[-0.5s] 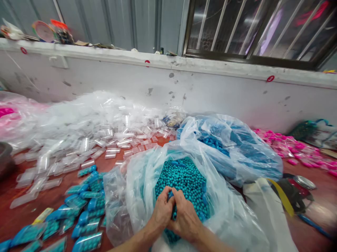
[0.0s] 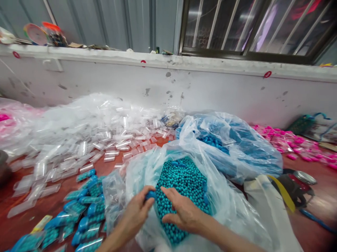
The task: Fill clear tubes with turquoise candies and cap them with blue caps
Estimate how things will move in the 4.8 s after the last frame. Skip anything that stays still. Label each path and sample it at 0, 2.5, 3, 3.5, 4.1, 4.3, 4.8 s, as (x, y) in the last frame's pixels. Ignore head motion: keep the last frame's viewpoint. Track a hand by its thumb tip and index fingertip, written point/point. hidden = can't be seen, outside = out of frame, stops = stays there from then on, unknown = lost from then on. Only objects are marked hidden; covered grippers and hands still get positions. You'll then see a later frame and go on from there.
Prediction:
bunch of empty clear tubes: hidden hidden (159, 178) (168, 180) stops
plastic bag of turquoise candies: (182, 193) hidden (174, 185) (180, 188) (181, 196) (180, 194) (178, 199)

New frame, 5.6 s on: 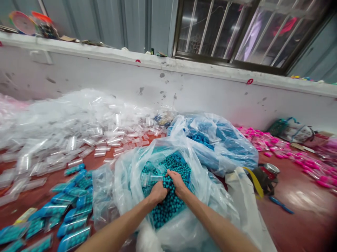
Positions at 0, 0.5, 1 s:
left hand: (170, 190)/(170, 191) (171, 188)/(168, 190) (167, 190)/(164, 194)
right hand: (168, 170)/(166, 178) (179, 175)/(178, 177) (178, 186)/(175, 178)

